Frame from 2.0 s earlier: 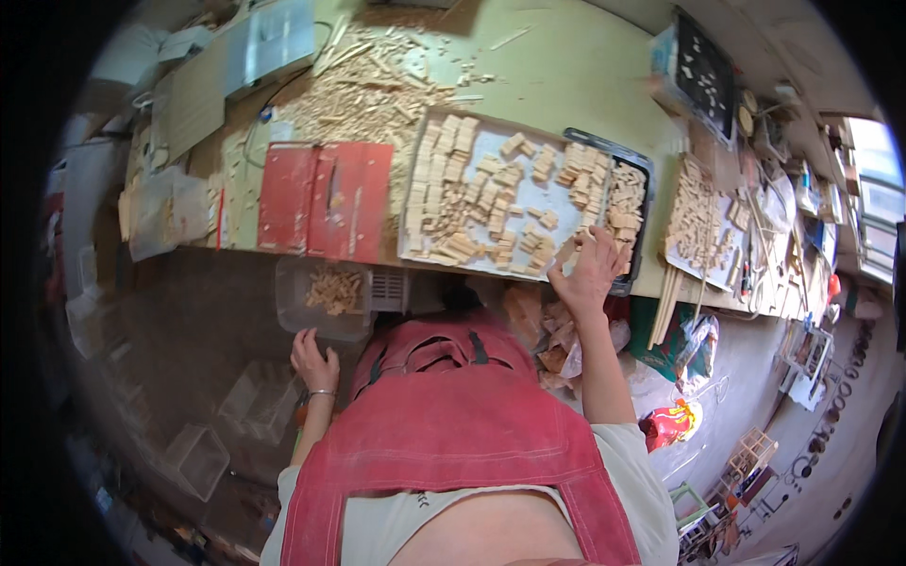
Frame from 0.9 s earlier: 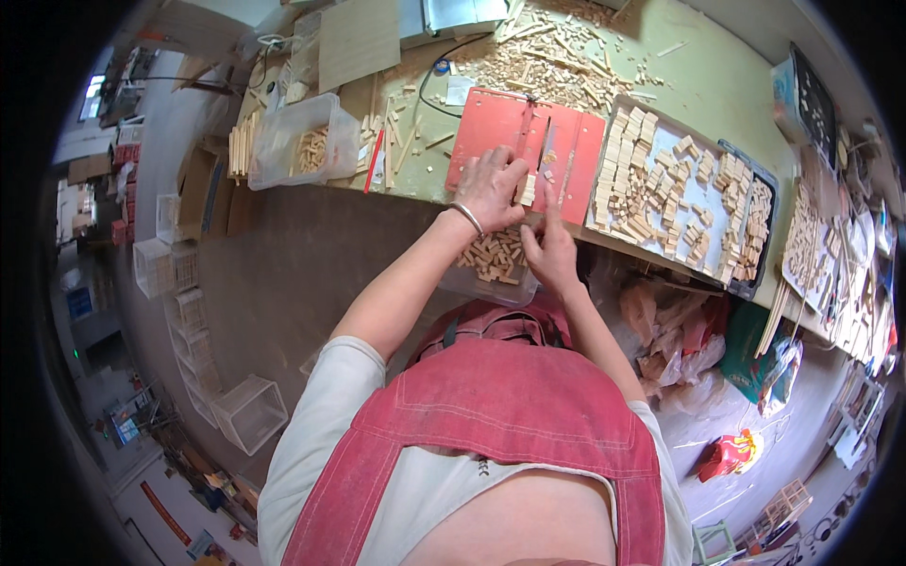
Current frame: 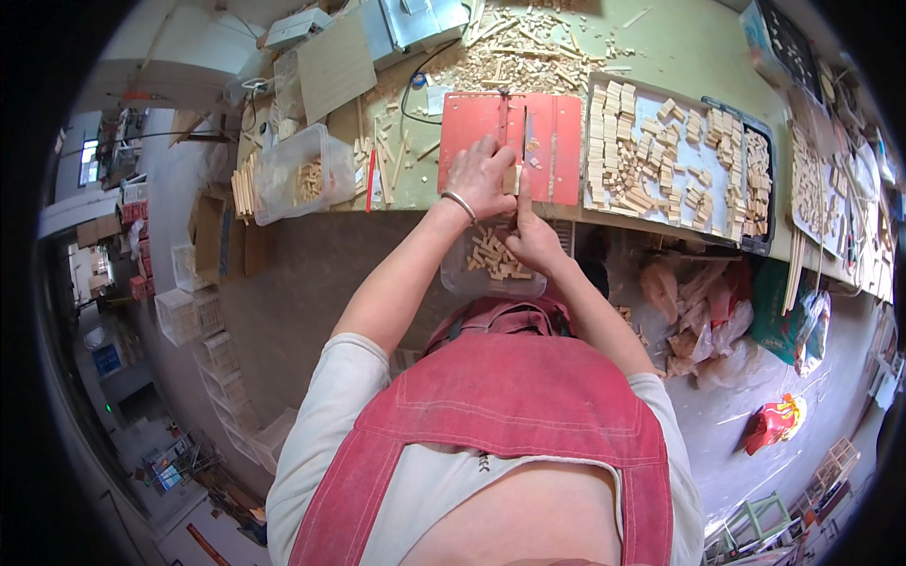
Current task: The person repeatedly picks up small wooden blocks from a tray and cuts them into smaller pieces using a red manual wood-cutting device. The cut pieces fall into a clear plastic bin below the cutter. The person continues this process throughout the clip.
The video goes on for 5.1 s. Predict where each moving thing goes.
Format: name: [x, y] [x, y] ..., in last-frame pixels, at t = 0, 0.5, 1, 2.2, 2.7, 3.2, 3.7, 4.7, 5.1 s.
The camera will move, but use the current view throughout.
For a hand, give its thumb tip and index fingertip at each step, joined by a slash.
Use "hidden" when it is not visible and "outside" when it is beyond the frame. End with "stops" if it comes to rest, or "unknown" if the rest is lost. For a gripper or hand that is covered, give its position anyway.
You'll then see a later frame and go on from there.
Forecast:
first bunch of small wooden blocks: [512, 180] [513, 156] [515, 129] hidden hidden hidden hidden hidden hidden
single small wooden block: hidden hidden hidden hidden [746, 179] [721, 149] [722, 151] [747, 195] [737, 213]
left hand: [509, 193]/[506, 162] [507, 173]/[506, 142] [510, 148]/[508, 118] [473, 270]/[472, 236] [483, 323]/[473, 299] [490, 382]/[472, 370] [506, 388]/[490, 378] [505, 379]/[487, 369] [504, 377]/[488, 367]
right hand: [501, 232]/[530, 172] [550, 268]/[585, 225] [557, 272]/[592, 232] [630, 269]/[644, 245] [738, 180]/[743, 170] [713, 148]/[716, 145] [712, 149]/[713, 146] [737, 193]/[740, 189] [729, 213]/[732, 209]

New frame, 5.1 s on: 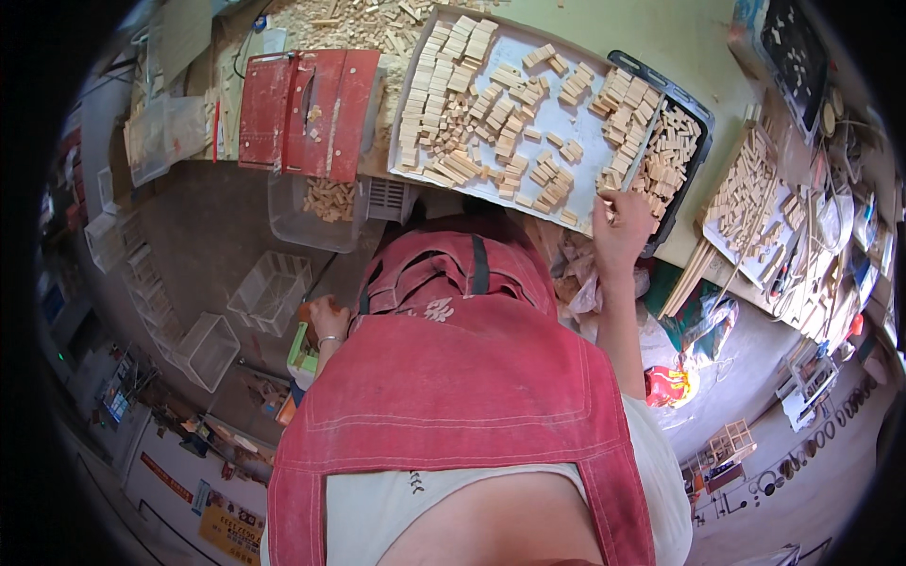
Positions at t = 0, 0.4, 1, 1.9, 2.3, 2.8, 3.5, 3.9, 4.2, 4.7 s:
second bunch of small wooden blocks: hidden hidden hidden hidden hidden [428, 203] [315, 151] [316, 143] [322, 139] [319, 132]
single small wooden block: [609, 207] [594, 184] [572, 153] [562, 140] hidden hidden hidden hidden hidden hidden
left hand: [343, 310]/[331, 297] [349, 315]/[336, 303] [359, 320]/[348, 311] [360, 317]/[348, 309] [354, 315]/[342, 304] [320, 248]/[305, 230] [314, 153]/[308, 137] [312, 149]/[308, 134] [314, 145]/[310, 130] [312, 133]/[307, 127]
right hand: [596, 202]/[602, 199] [556, 175]/[561, 170] [570, 172]/[571, 158] [563, 165]/[568, 160] [559, 166]/[569, 155] [433, 213]/[435, 200] [330, 160]/[327, 141] [323, 158]/[332, 139] [320, 177]/[339, 131] [347, 193]/[374, 157]

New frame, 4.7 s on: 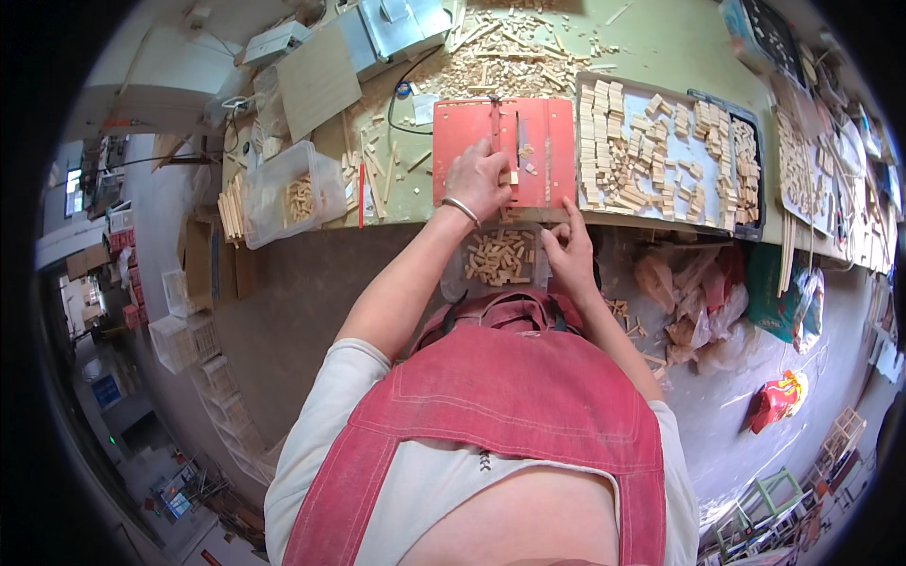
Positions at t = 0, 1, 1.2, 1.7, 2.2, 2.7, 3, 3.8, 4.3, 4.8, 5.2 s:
second bunch of small wooden blocks: [510, 178] [505, 183] [502, 235] hidden hidden hidden hidden hidden hidden hidden hidden
single small wooden block: hidden hidden hidden hidden [729, 233] [728, 200] [727, 197] [729, 194] [730, 195] [721, 185] [710, 138]
left hand: [501, 181]/[498, 174] [496, 185]/[494, 178] [493, 239]/[496, 226] [468, 281]/[463, 260] [472, 324]/[460, 310] [486, 357]/[473, 345] [494, 363]/[481, 353] [499, 362]/[485, 351] [501, 361]/[486, 351] [504, 363]/[488, 353] [510, 373]/[495, 364]
right hand: [544, 233]/[563, 198] [600, 267]/[622, 246] [618, 272]/[638, 253] [667, 265]/[674, 250] [728, 238]/[728, 236] [727, 204]/[725, 196] [726, 203]/[725, 193] [728, 198]/[725, 190] [726, 200]/[725, 193] [718, 186]/[720, 181] [708, 142]/[708, 137]

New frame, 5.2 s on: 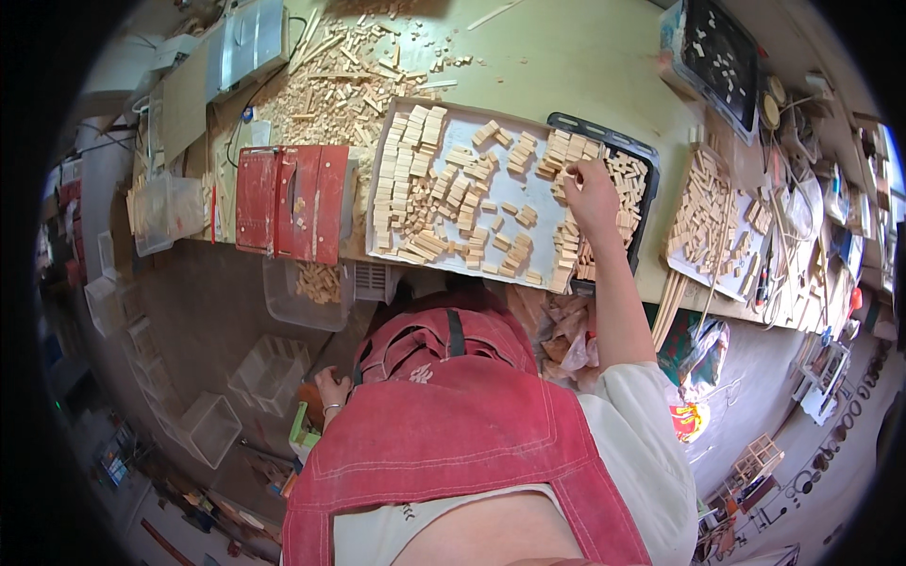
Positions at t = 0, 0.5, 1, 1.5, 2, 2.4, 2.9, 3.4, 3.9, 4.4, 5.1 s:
left hand: [343, 377]/[332, 367] [352, 387]/[340, 376] [353, 388]/[343, 378] [351, 388]/[343, 378] [353, 386]/[345, 375] [350, 385]/[342, 375] [351, 386]/[342, 375] [349, 383]/[341, 373] [350, 382]/[341, 372] [333, 365]/[324, 354] [297, 241]/[291, 218]
right hand: [567, 180]/[571, 174] [564, 163]/[570, 142] [566, 161]/[570, 138] [562, 165]/[570, 142] [553, 224]/[564, 202] [547, 223]/[554, 202] [555, 223]/[559, 198] [555, 217]/[558, 201] [545, 208]/[557, 193] [548, 205]/[562, 189] [314, 234]/[319, 217]

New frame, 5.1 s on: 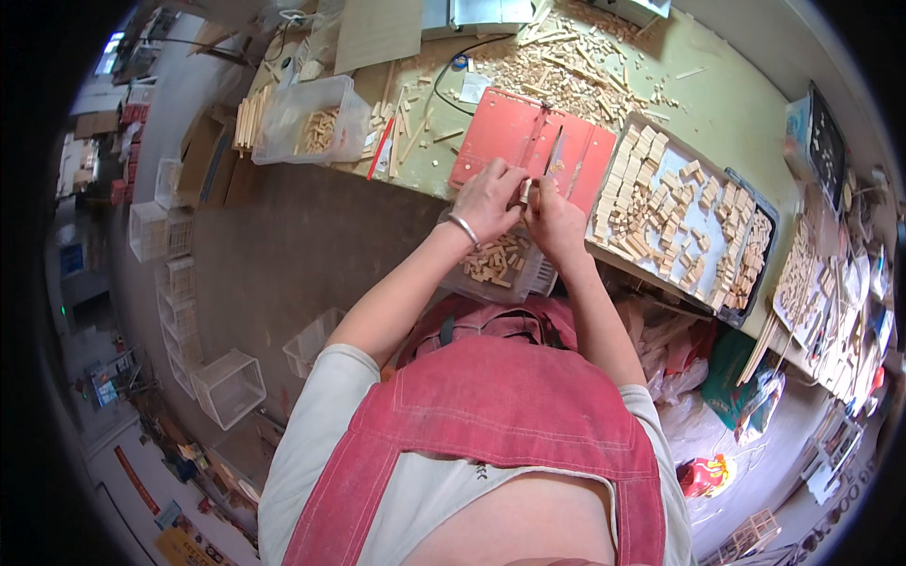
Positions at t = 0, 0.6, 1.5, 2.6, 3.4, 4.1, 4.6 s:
third bunch of small wooden blocks: [525, 191] [527, 189] [532, 174] [522, 200] [681, 224] [682, 216] hidden
left hand: [517, 203]/[524, 178] [521, 201]/[528, 174] [523, 183]/[527, 161] [516, 206]/[521, 185] [675, 230]/[682, 213] [675, 223]/[681, 208] [687, 204]/[704, 186]
right hand: [529, 204]/[540, 189] [499, 229]/[545, 189] [528, 255]/[571, 228] [551, 286]/[582, 265] [668, 329]/[677, 316] [720, 288]/[725, 276] [724, 251]/[727, 244]

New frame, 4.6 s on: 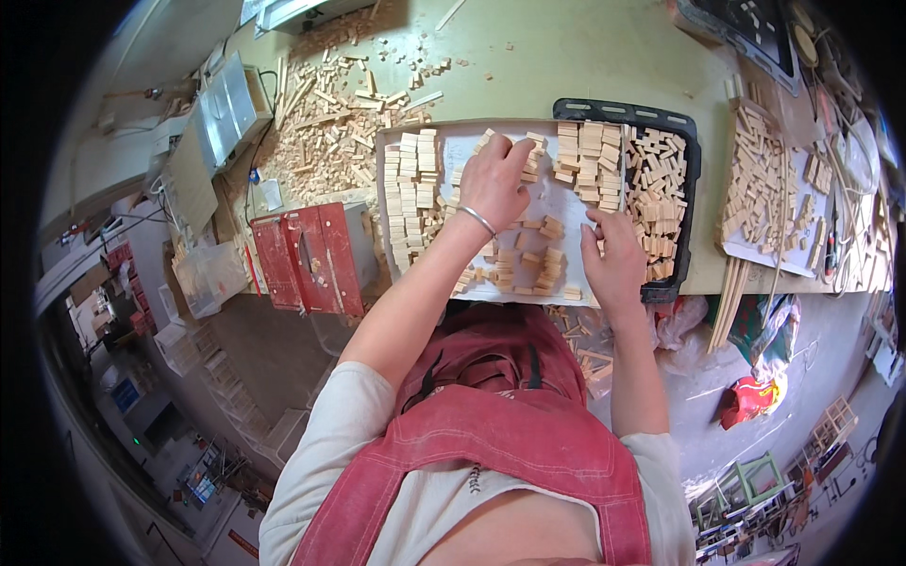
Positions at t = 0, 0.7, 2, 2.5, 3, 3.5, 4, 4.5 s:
fourth bunch of small wooden blocks: [534, 158] [530, 164] [530, 180] [346, 316] [318, 290] [322, 282] [322, 282] [317, 249]
left hand: [516, 183]/[529, 148] [515, 188]/[517, 163] [527, 193]/[528, 173] [352, 318]/[342, 306] [330, 286]/[319, 274] [327, 282]/[317, 267] [329, 280]/[320, 267] [323, 250]/[316, 236]
right hand: [585, 230]/[588, 218] [581, 264]/[584, 250] [576, 284]/[580, 270] [471, 325]/[470, 315] [361, 331]/[355, 304] [355, 303]/[344, 265] [358, 314]/[355, 276] [398, 344]/[416, 314]

